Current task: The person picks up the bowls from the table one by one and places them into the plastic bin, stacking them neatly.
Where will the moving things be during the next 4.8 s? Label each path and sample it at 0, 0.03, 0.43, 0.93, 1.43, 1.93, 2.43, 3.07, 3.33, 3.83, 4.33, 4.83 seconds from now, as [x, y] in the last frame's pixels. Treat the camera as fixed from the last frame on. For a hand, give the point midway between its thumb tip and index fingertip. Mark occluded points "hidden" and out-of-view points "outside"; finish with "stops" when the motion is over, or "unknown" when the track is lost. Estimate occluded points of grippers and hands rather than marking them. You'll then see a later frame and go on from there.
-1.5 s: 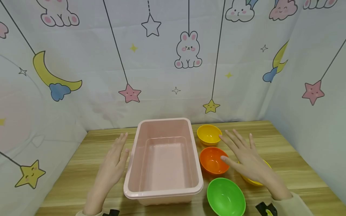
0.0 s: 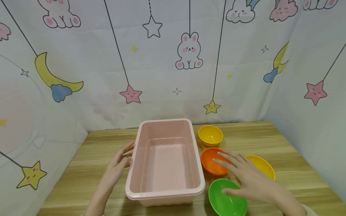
right hand: [214, 173] [214, 174] [215, 185] [215, 193] [214, 201] [213, 201] [211, 200] [209, 200] stops

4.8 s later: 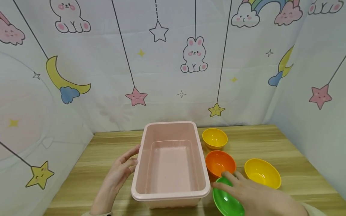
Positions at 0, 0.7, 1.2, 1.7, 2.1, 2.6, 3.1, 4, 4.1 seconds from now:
green plastic bowl: [230, 197] [232, 195] [230, 191] [226, 182] [221, 174] [218, 165] [210, 155] [197, 143] [196, 143]
right hand: [213, 202] [214, 199] [215, 195] [214, 187] [209, 179] [206, 170] [198, 158] [187, 146] [186, 147]

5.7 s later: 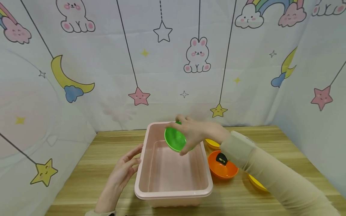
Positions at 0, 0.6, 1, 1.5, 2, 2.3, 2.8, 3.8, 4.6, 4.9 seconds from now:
green plastic bowl: [178, 137] [176, 136] [174, 137] [171, 141] [169, 145] [171, 145] [171, 148] [169, 152] stops
right hand: [169, 140] [164, 138] [162, 140] [160, 142] [158, 145] [159, 145] [160, 147] [159, 150] stops

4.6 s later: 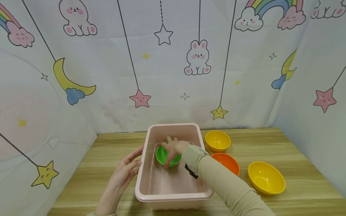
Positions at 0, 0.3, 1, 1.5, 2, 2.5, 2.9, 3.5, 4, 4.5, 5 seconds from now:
right hand: [159, 154] [158, 154] [158, 154] [160, 153] [160, 153] [159, 153] [159, 153] [160, 152] [167, 149] [170, 148] [173, 146]

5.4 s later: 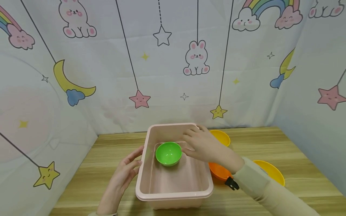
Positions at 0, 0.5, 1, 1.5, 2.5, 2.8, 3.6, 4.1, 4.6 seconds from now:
right hand: [178, 144] [185, 143] [191, 141] [196, 144] [204, 151] [204, 153] [204, 160] [205, 161] [206, 164]

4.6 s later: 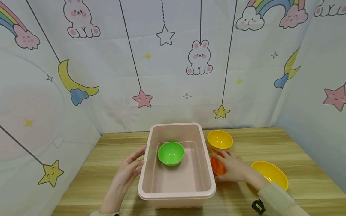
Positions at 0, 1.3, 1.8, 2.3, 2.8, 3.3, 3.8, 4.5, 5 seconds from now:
orange plastic bowl: [224, 166] [224, 165] [224, 165] [227, 162] [227, 161] [226, 159] [224, 154] [224, 151] [223, 148]
right hand: [208, 165] [209, 165] [209, 164] [212, 161] [212, 160] [211, 158] [211, 155] [210, 151] [209, 148]

